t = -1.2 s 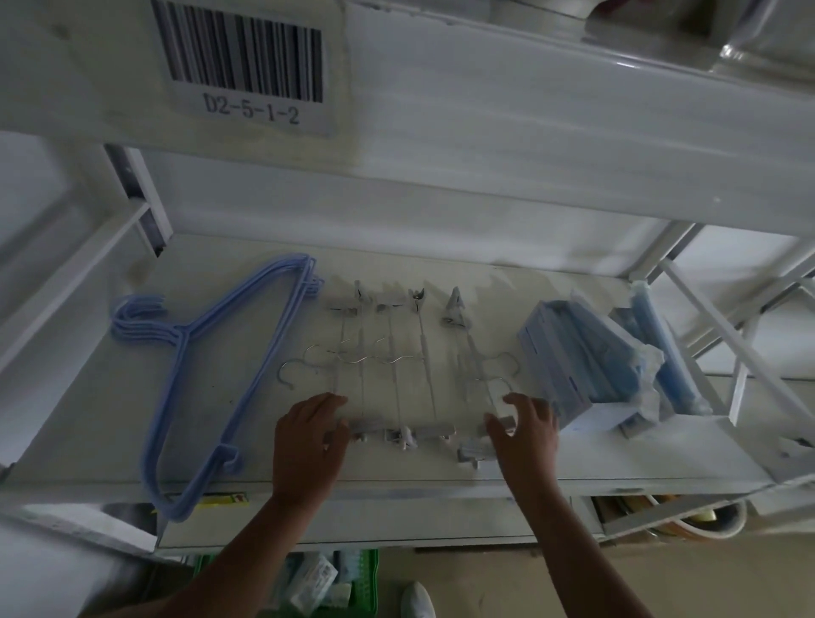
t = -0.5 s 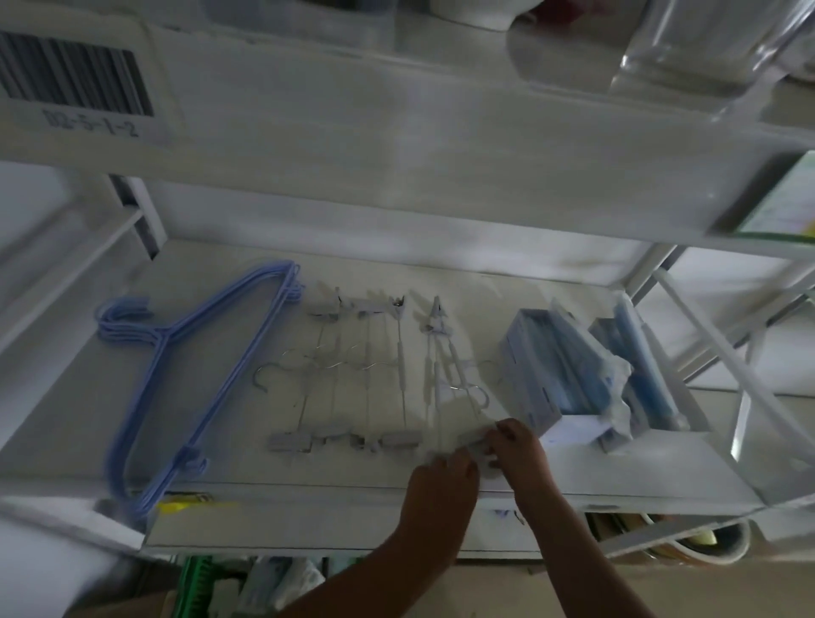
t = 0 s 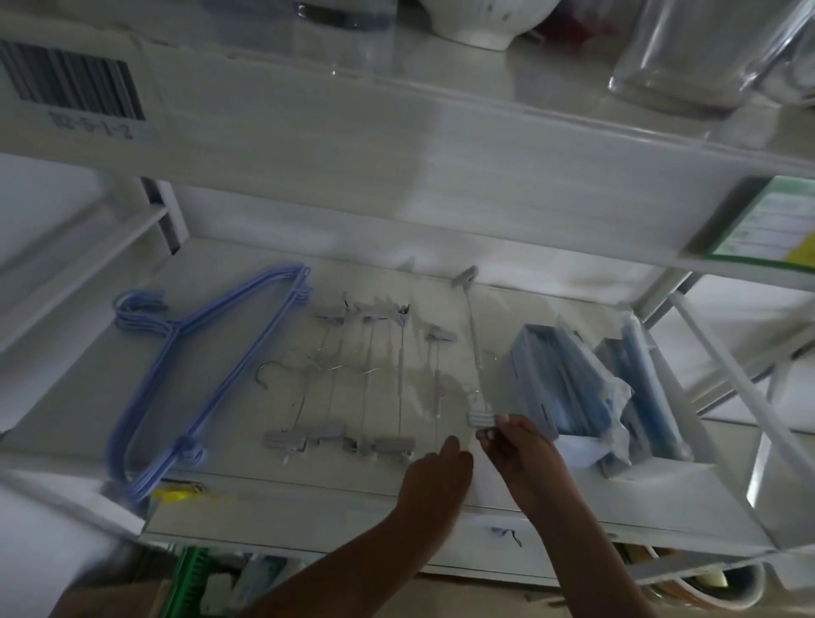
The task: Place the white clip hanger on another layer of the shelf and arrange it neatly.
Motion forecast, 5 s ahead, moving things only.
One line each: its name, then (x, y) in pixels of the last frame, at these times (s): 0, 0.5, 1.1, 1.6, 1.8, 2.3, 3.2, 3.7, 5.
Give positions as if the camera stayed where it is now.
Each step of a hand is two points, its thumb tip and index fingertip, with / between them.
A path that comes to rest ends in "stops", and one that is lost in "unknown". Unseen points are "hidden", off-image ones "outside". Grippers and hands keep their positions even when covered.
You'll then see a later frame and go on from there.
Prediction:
white clip hanger: (476, 347) (492, 339) (469, 377) (483, 378) (486, 378) (486, 383) (470, 384) stops
left hand: (441, 540)/(454, 502) (445, 467)/(459, 445) (440, 462)/(455, 447) (435, 470)/(458, 452) (444, 463)/(459, 448) (438, 465)/(450, 438) (434, 479)/(442, 453) (436, 493)/(447, 467) (441, 436)/(439, 418)
right hand: (496, 418)/(496, 425) (505, 415)/(504, 424) (483, 443)/(494, 432) (483, 445)/(495, 427) (483, 452)/(492, 431) (469, 460)/(489, 435) (472, 470)/(468, 441) (477, 464)/(469, 441) (462, 457)/(467, 428)

